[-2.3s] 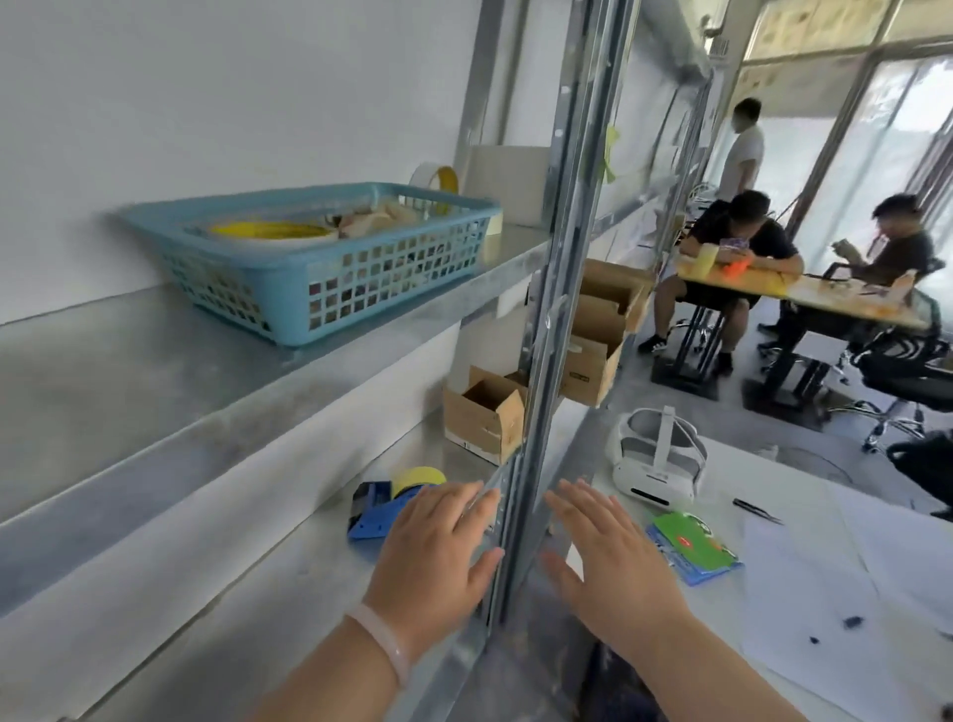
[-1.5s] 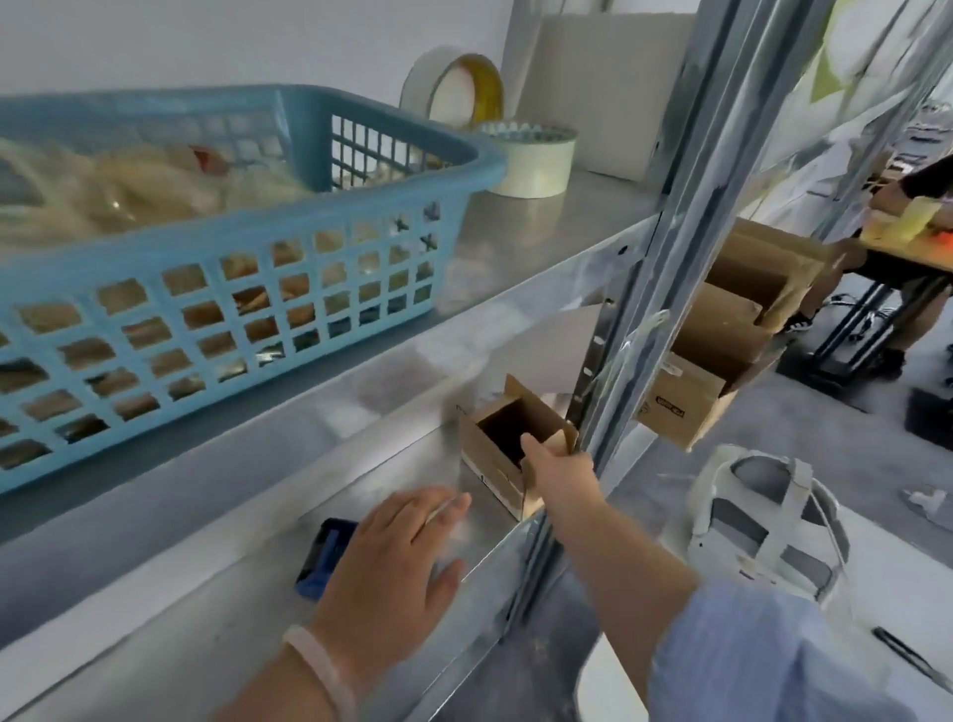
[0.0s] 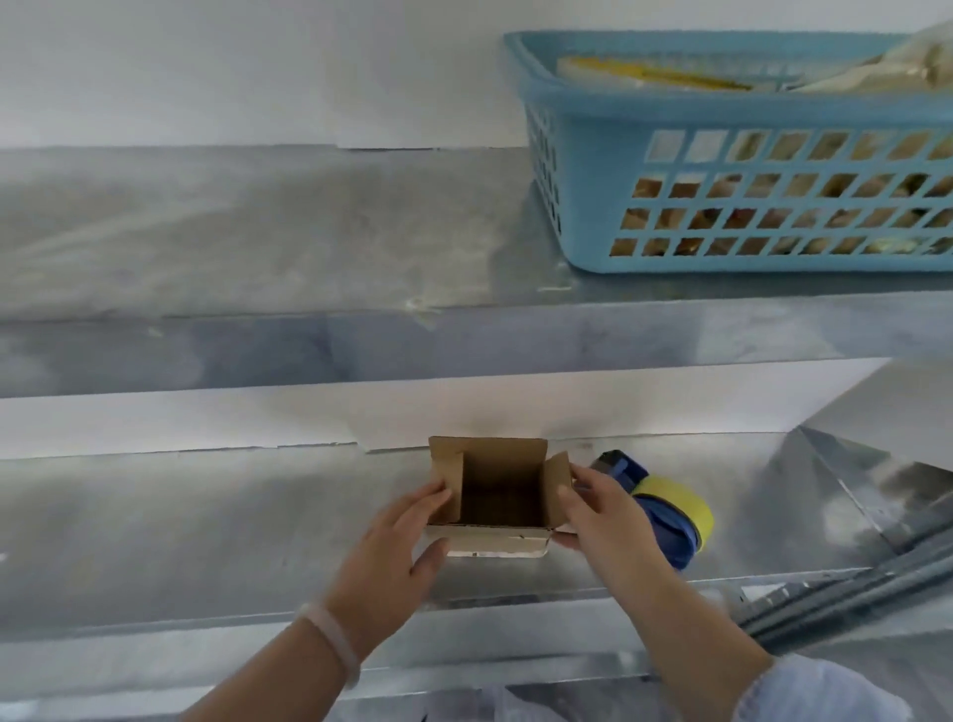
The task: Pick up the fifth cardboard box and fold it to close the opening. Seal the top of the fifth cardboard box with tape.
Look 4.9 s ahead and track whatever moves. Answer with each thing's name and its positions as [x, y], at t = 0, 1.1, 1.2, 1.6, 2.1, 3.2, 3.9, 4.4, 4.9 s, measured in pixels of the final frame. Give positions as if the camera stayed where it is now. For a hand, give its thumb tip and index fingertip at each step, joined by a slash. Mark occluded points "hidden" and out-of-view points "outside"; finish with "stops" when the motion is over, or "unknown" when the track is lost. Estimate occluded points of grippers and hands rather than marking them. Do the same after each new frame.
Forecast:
small brown cardboard box: [496, 500] [488, 497] [490, 496] [518, 493] [529, 492] [545, 501] [558, 500] [510, 494] [503, 502]
blue tape dispenser with yellow tape roll: [658, 509] [658, 509] [658, 509] [658, 509] [638, 508] [714, 486] [694, 496] [589, 458] [519, 459]
left hand: [449, 538]/[450, 482] [456, 505]/[460, 464] [463, 506]/[466, 463] [493, 515]/[495, 476] [499, 513]/[495, 467] [671, 502]/[677, 503] [561, 500]/[566, 462] [481, 485]/[479, 469] [426, 423]/[455, 443]
right hand: [556, 484]/[554, 466] [526, 527]/[518, 469] [529, 529]/[521, 469] [644, 495]/[667, 440] [657, 515]/[664, 543] [754, 484]/[721, 466] [730, 485]/[684, 455] [617, 452]/[590, 423] [529, 454]/[501, 418]

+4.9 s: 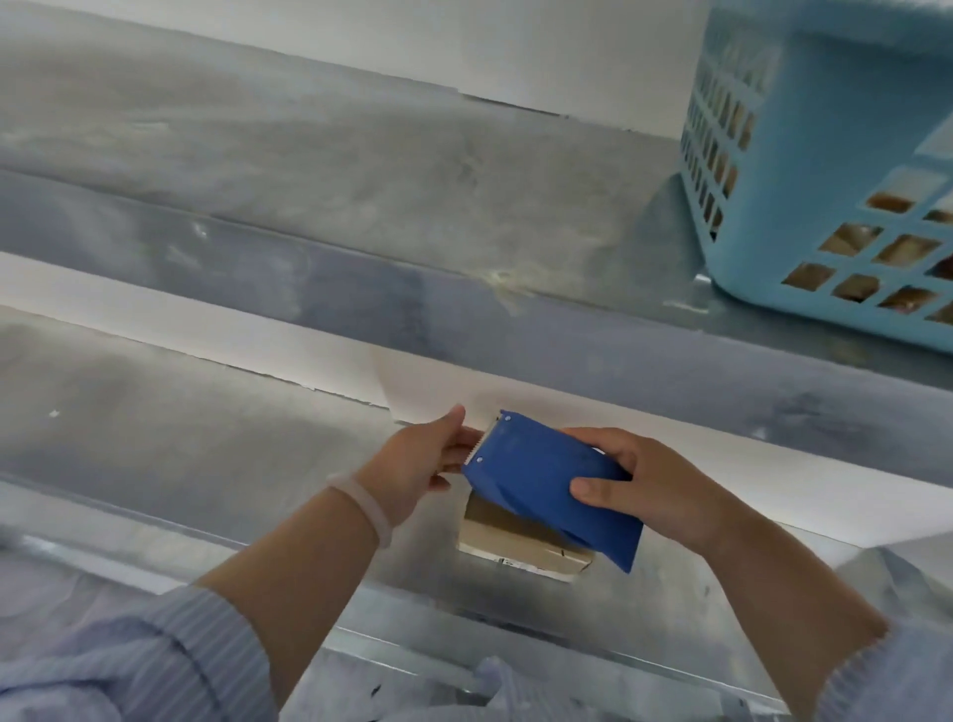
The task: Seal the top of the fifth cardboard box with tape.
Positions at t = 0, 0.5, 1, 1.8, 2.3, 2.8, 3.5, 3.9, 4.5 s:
small brown cardboard box: [521, 533] [521, 533] [521, 533] [521, 533] [521, 533] [536, 525] [554, 518] [580, 529] [596, 525]
blue tape dispenser with yellow tape roll: [554, 485] [561, 484] [615, 485] [612, 500] [612, 499] [616, 499] [685, 541] [684, 544] [706, 569]
left hand: [464, 414]/[488, 443] [472, 474]/[488, 459] [469, 445]/[468, 451] [458, 457]/[459, 465] [461, 496]/[454, 505] [497, 454]/[491, 438] [504, 456]/[498, 434] [556, 477]/[556, 431] [564, 480]/[557, 431]
right hand: [567, 484]/[547, 434] [570, 484]/[550, 435] [628, 494]/[608, 440] [609, 503]/[598, 454] [609, 506]/[601, 459] [615, 508]/[605, 455] [691, 555]/[655, 492] [690, 560]/[657, 493] [684, 568]/[658, 520]

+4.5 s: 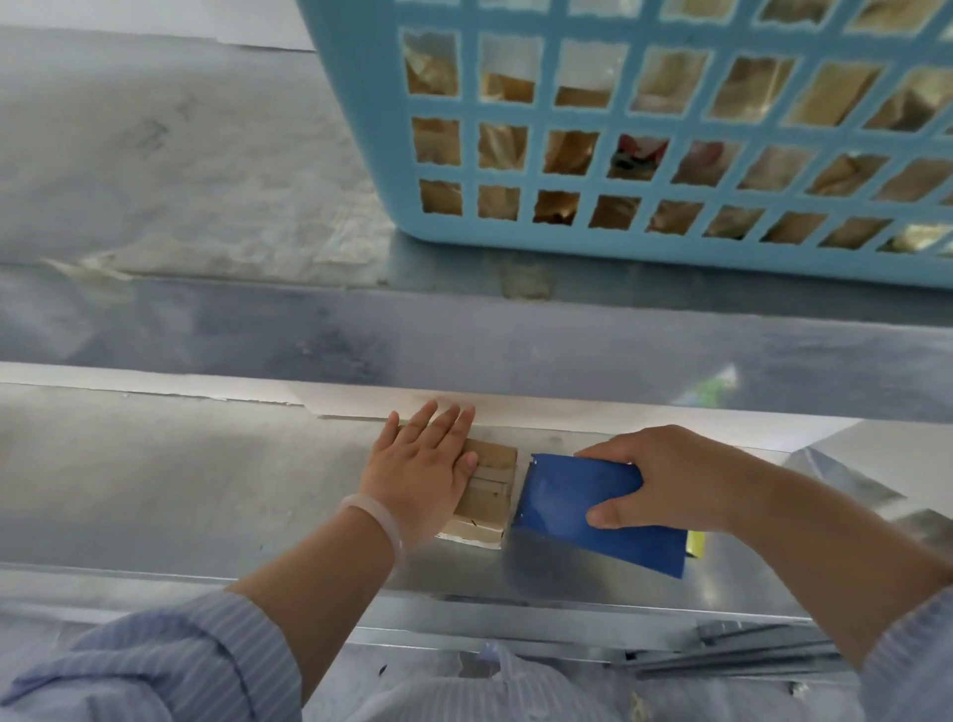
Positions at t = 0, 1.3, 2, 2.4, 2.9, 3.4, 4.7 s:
small brown cardboard box: [469, 494] [455, 504] [448, 504] [452, 501] [429, 495] [424, 491] [432, 508]
left hand: [471, 448]/[469, 398] [459, 453]/[451, 408] [460, 455]/[450, 414] [462, 454]/[451, 412] [422, 455]/[408, 405] [403, 444]/[397, 434] [433, 544]/[416, 475]
right hand: [588, 513]/[563, 470] [571, 555]/[582, 489] [497, 474]/[494, 486] [501, 476]/[494, 483] [458, 448]/[458, 463] [482, 451]/[465, 463] [463, 516]/[467, 463]

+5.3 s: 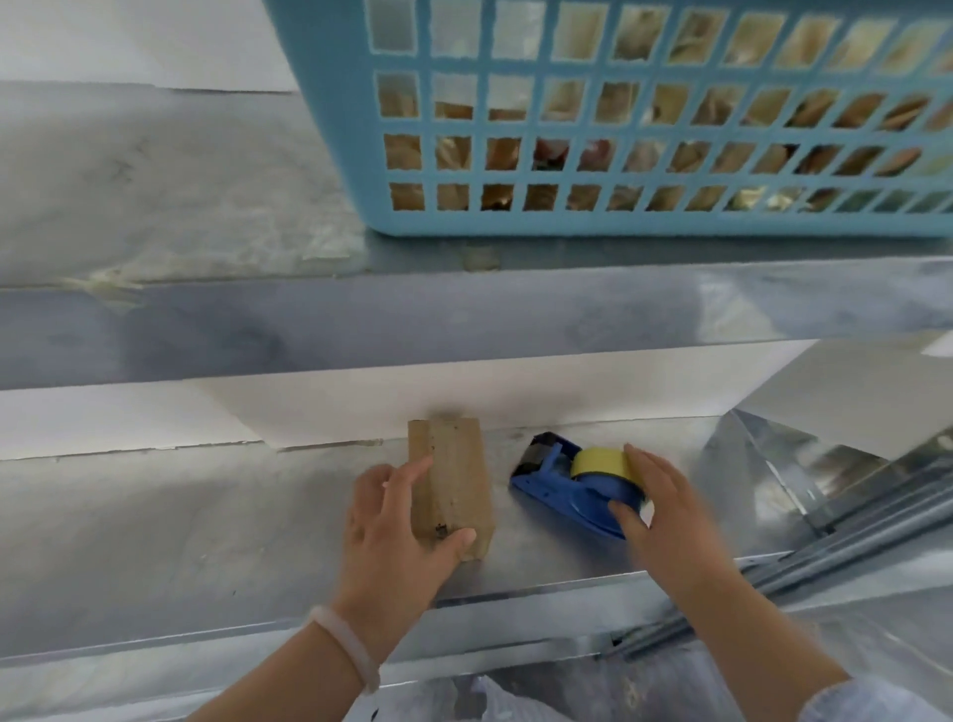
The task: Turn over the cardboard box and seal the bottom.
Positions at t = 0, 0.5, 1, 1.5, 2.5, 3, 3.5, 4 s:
blue tape dispenser with yellow tape roll: [581, 484] [579, 494] [571, 500] [570, 509] [616, 492] [603, 496] [566, 533] [545, 541]
left hand: [470, 533]/[430, 460] [581, 502]/[575, 493] [596, 488]/[600, 517] [593, 486]/[575, 506] [570, 481]/[587, 509] [515, 447]/[541, 460] [477, 482]/[510, 483] [464, 499]/[488, 498]
right hand: [612, 503]/[628, 446] [603, 533]/[625, 478] [595, 548]/[604, 489] [626, 553]/[588, 516] [661, 486]/[607, 482] [630, 497]/[614, 425] [589, 561]/[559, 446] [575, 580]/[533, 463]

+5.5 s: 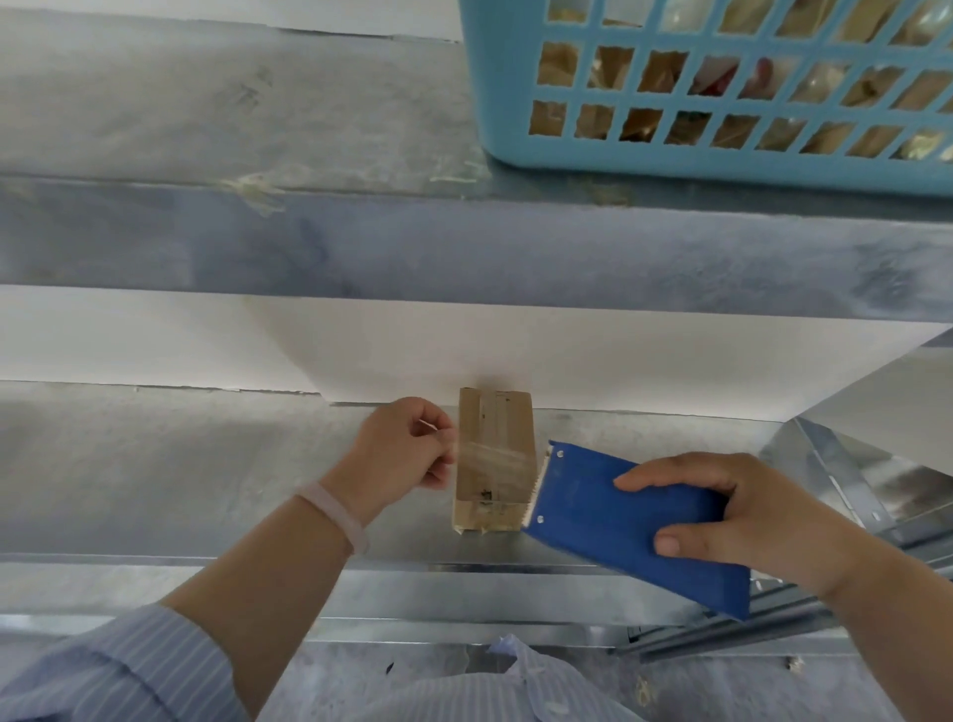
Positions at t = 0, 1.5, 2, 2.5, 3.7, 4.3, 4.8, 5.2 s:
small brown cardboard box: [494, 460] [499, 441] [489, 440] [490, 441] [485, 442] [471, 449] stops
blue tape dispenser with yellow tape roll: [633, 524] [613, 513] [668, 521] [629, 523] [644, 418] [632, 472] [626, 465] [626, 465]
left hand: [445, 436]/[449, 437] [489, 433]/[487, 390] [509, 455]/[520, 410] [510, 454]/[520, 408] [508, 452]/[516, 404] [498, 464]/[503, 415] [479, 463]/[449, 416] [481, 490]/[434, 409]
right hand: [649, 553]/[624, 485] [607, 534]/[582, 483] [669, 548]/[647, 498] [596, 538]/[575, 487] [628, 447]/[605, 374] [612, 543]/[604, 495] [498, 458]/[514, 433] [484, 481]/[507, 435]

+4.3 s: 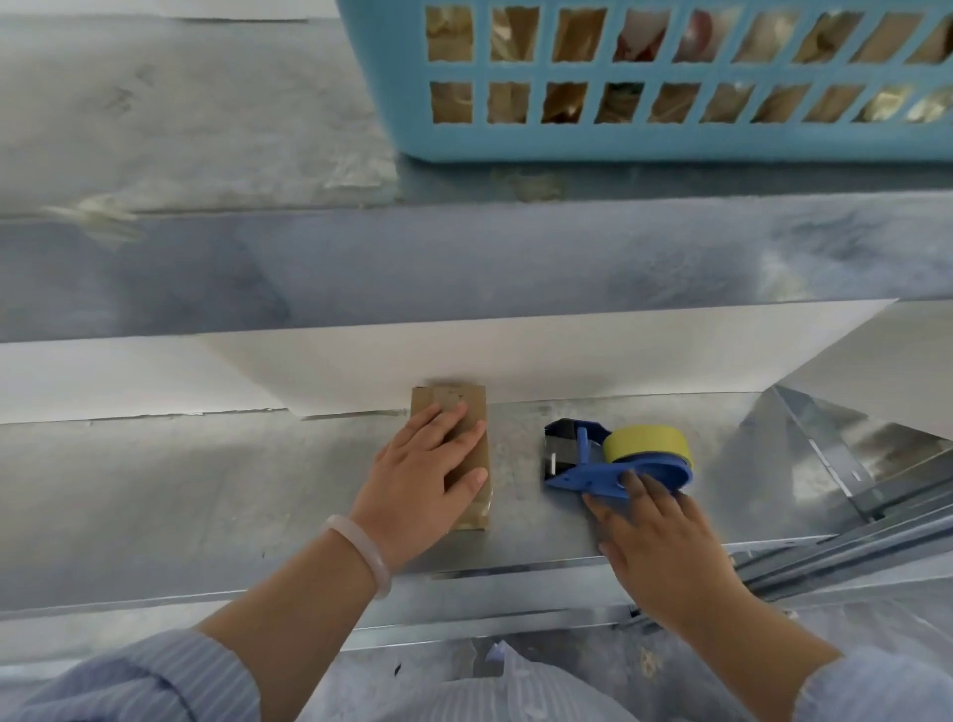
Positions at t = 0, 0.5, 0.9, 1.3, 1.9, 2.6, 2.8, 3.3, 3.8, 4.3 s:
small brown cardboard box: [450, 454] [451, 451] [449, 448] [451, 452] [451, 452] [451, 455] [454, 452] [453, 454] [439, 474] [448, 476]
left hand: [478, 467]/[479, 414] [457, 469]/[424, 421] [461, 497]/[406, 416] [436, 479]/[408, 423] [426, 460]/[409, 418] [445, 503]/[432, 427] [450, 476]/[410, 421] [422, 461]/[419, 428] [381, 434]/[394, 428] [396, 467]/[385, 428]
right hand: [601, 533]/[591, 484] [477, 461]/[493, 432] [464, 487]/[486, 434] [478, 478]/[485, 433] [476, 464]/[483, 424] [488, 501]/[482, 435] [472, 489]/[487, 424] [492, 465]/[491, 428] [486, 475]/[486, 396] [466, 503]/[478, 403]

